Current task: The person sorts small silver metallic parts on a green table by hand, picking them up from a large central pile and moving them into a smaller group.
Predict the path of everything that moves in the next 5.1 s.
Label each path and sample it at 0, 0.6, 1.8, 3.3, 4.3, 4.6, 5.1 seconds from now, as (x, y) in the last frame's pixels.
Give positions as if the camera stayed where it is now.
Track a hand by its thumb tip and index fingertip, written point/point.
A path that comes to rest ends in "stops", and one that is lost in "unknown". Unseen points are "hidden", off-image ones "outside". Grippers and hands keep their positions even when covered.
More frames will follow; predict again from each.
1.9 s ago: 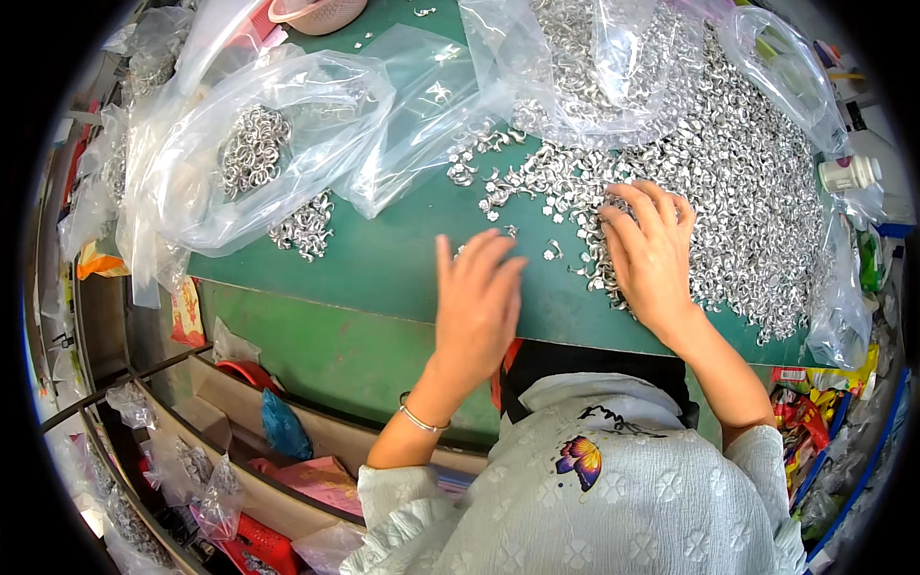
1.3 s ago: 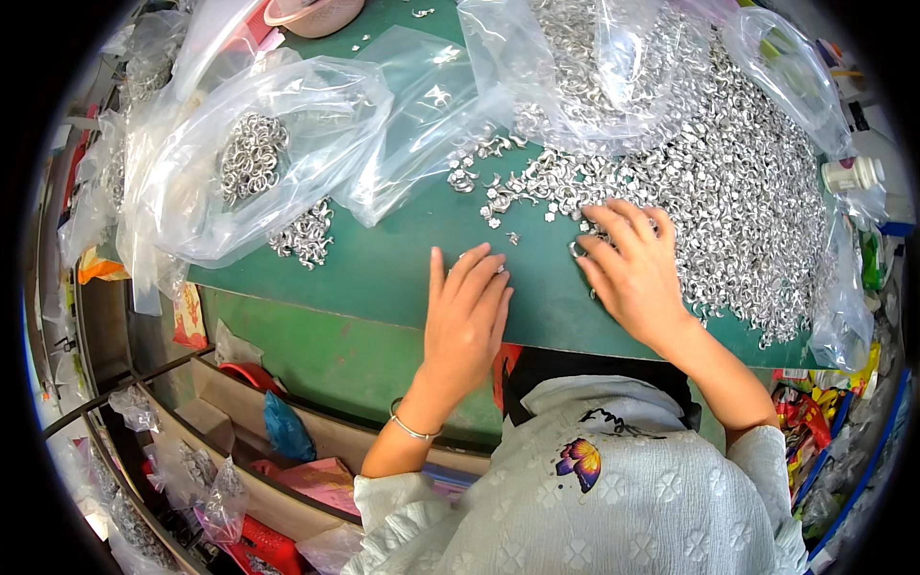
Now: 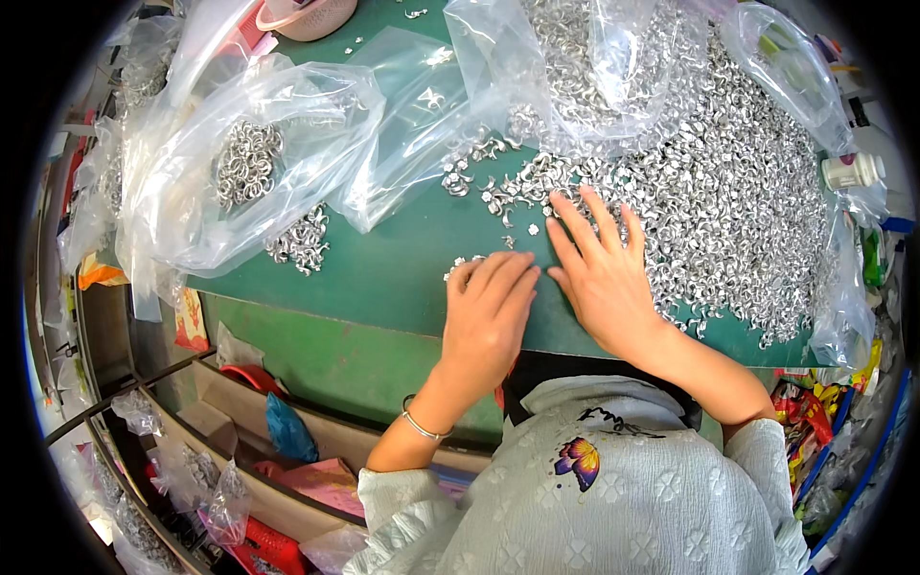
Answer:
left hand: (526, 296)/(535, 273) (503, 290)/(501, 258) (472, 255)/(485, 223) (447, 248)/(475, 217) (427, 209)/(453, 169) (420, 233)/(449, 194) (447, 263)/(468, 229)
right hand: (557, 276)/(551, 232) (546, 288)/(542, 238) (560, 212)/(561, 165) (502, 208)/(496, 168) (514, 200)/(482, 170) (527, 192)/(499, 167) (520, 228)/(480, 199)

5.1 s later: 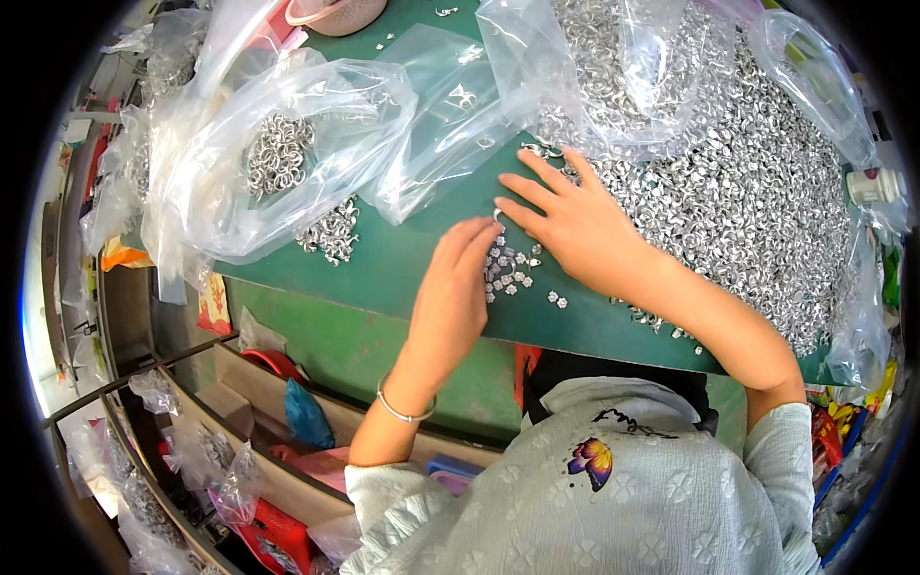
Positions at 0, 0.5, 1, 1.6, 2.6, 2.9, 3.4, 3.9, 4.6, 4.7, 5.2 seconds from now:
small bunch of flower-shaped silver parts: (505, 269) (508, 268) (505, 265) (485, 268) stops
left hand: (475, 260)/(496, 228) (481, 266)/(501, 237) (509, 285)/(506, 270) (505, 200)/(503, 188) (559, 248)/(577, 220) (536, 208)/(539, 191) (537, 232)/(547, 215) (564, 269)/(577, 245) (561, 260)/(568, 241) (558, 261)/(565, 240) (591, 241)/(604, 215)
right hand: (548, 229)/(509, 198) (561, 220)/(535, 181) (552, 274)/(547, 260) (568, 216)/(572, 203) (647, 223)/(644, 197) (614, 237)/(615, 217) (598, 242)/(605, 231) (585, 275)/(590, 261) (606, 259)/(607, 244) (627, 235)/(629, 226) (617, 270)/(623, 257)

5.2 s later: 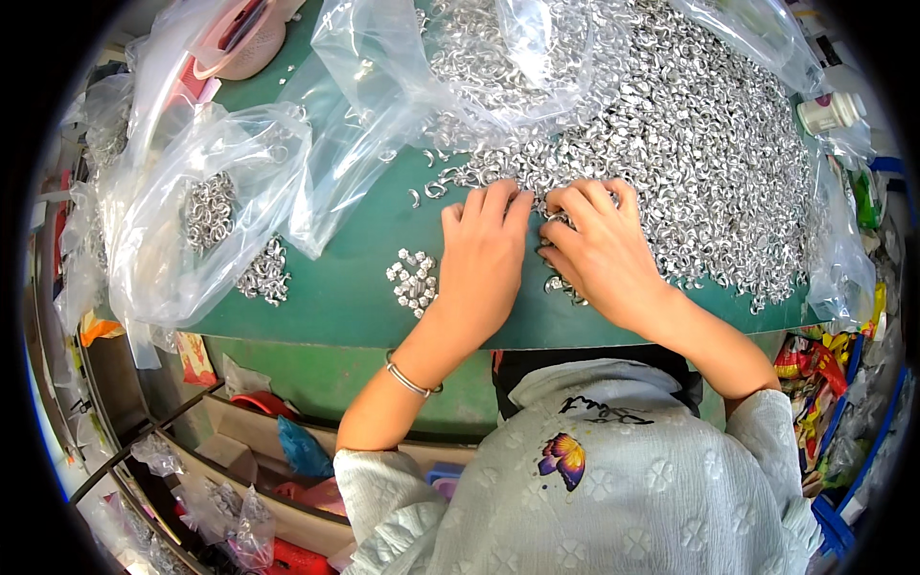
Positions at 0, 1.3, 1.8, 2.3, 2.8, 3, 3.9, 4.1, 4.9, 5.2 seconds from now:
left hand: (519, 230)/(525, 200) (553, 298)/(560, 274) (491, 295)/(490, 277) (478, 278)/(474, 259) (451, 213)/(439, 166) (488, 205)/(483, 161) (513, 261)/(516, 220) (531, 252)/(534, 218) (515, 255)/(530, 216) (497, 254)/(504, 228)
right hand: (551, 254)/(554, 240) (586, 231)/(591, 223) (571, 296)/(560, 265) (610, 189)/(604, 158) (555, 211)/(534, 185) (579, 190)/(566, 162) (576, 246)/(563, 227) (614, 244)/(602, 230) (601, 247)/(595, 232) (572, 252)/(565, 228)

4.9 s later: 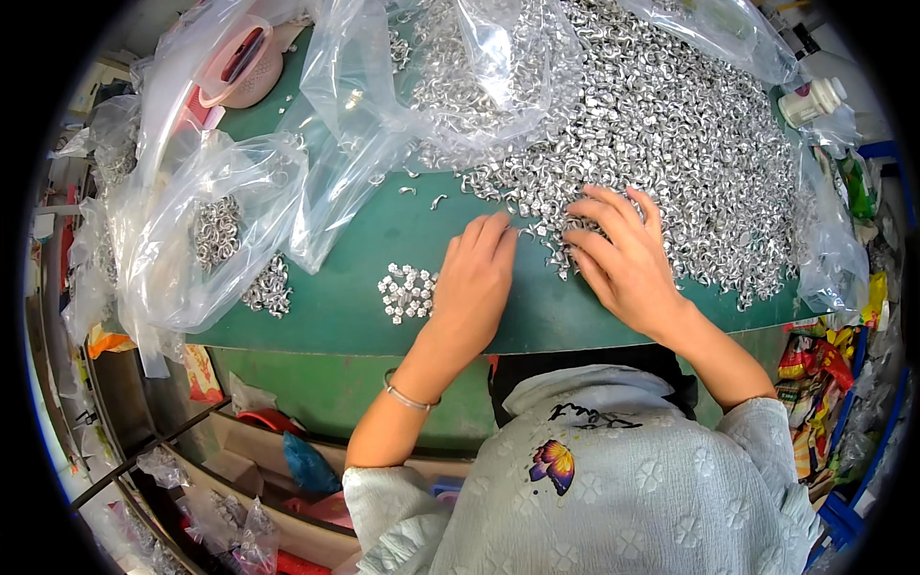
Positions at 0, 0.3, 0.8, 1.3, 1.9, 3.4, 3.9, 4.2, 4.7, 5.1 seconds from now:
small silver metal part: hidden hidden hidden hidden (537, 274) (539, 276) (541, 279) (547, 291) (559, 298) (556, 302)
left hand: (498, 266)/(510, 229) (482, 266)/(487, 241) (507, 287)/(511, 262) (471, 288)/(468, 270) (512, 298)/(507, 271) (532, 284)/(530, 263) (540, 290)/(536, 273) (532, 298)/(544, 287) (549, 313)/(547, 294) (550, 311)/(539, 290)
right hand: (578, 254)/(572, 240) (553, 261)/(544, 238) (549, 244)/(542, 224) (544, 281)/(530, 251) (543, 284)/(539, 268) (549, 283)/(534, 263) (552, 285)/(543, 271) (557, 292)/(550, 279) (568, 301)/(547, 280) (568, 299)/(549, 282)

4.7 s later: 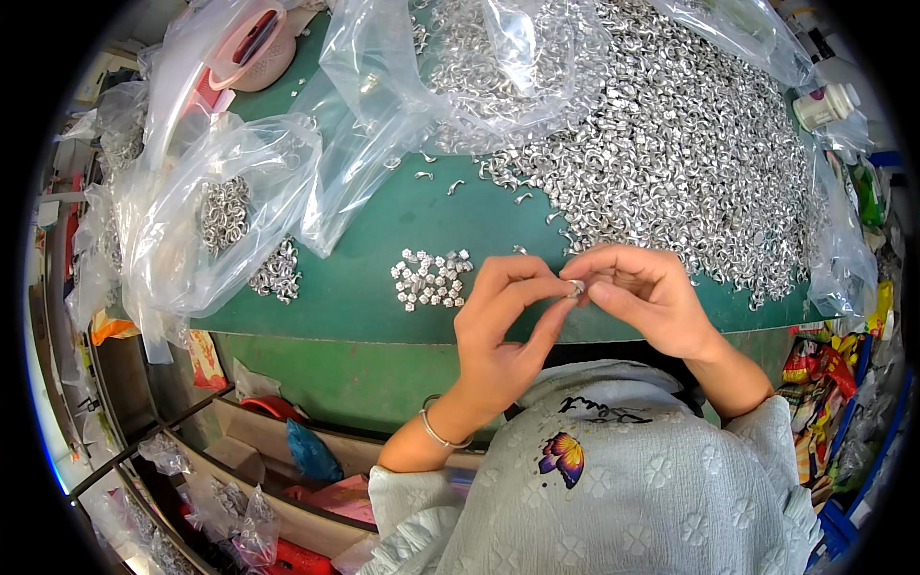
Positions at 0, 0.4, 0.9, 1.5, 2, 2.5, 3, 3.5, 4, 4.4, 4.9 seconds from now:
empty clear plastic bag: hidden hidden hidden hidden (155, 257) (155, 257) (155, 257) (156, 258) (149, 250) hidden (499, 128)
small bunch of flower-shaped silver parts: (431, 279) (431, 279) (431, 279) (426, 271) (420, 282) (435, 297) (431, 285) (434, 278) stops
small silver metal part: (576, 289) (573, 292) (489, 259) hidden hidden hidden hidden hidden hidden hidden hidden
left hand: (566, 304)/(565, 285) (567, 302)/(557, 281) (483, 273)/(481, 259) (464, 280)/(462, 259) (405, 321)/(374, 288) (412, 315)/(365, 299) (378, 357)/(376, 349) (176, 269)/(146, 275) (99, 250)/(106, 253) unknown
right hand: (586, 292)/(565, 270) (587, 291)/(568, 272) (608, 248)/(596, 231) (584, 255)/(574, 229) (455, 318)/(414, 238) (458, 323)/(411, 254) (443, 299)/(419, 270) (451, 286)/(430, 249) (446, 289)/(429, 256) (379, 356)/(329, 259) (848, 248)/(805, 96)

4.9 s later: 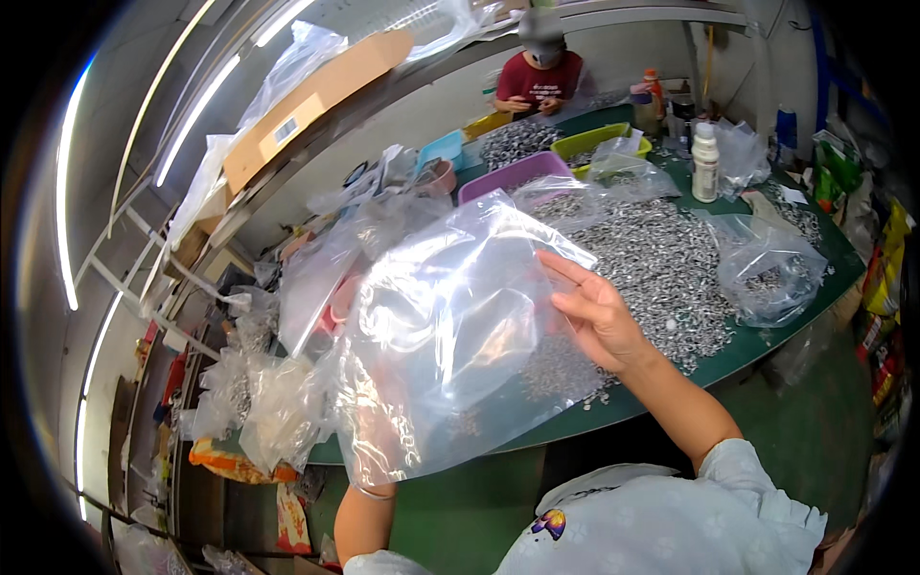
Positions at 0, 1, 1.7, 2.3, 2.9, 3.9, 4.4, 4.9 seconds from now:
empty clear plastic bag: (457, 338) (534, 289) (549, 294) (585, 297) (577, 330) (643, 276) (663, 198) (668, 217)
left hand: (406, 383)/(411, 359) (615, 368)/(580, 306) (581, 336)/(576, 334) (510, 309)/(493, 303) (506, 330)/(509, 317) (544, 257)/(547, 246) (620, 191)/(642, 166) (645, 195)/(644, 153)
right hand: (555, 299)/(534, 254) (577, 283)/(588, 279) (585, 323)/(588, 306) (678, 262)/(658, 267) (663, 270)/(664, 278) (731, 230)/(734, 238) (711, 212)/(711, 182) (715, 228)/(719, 206)

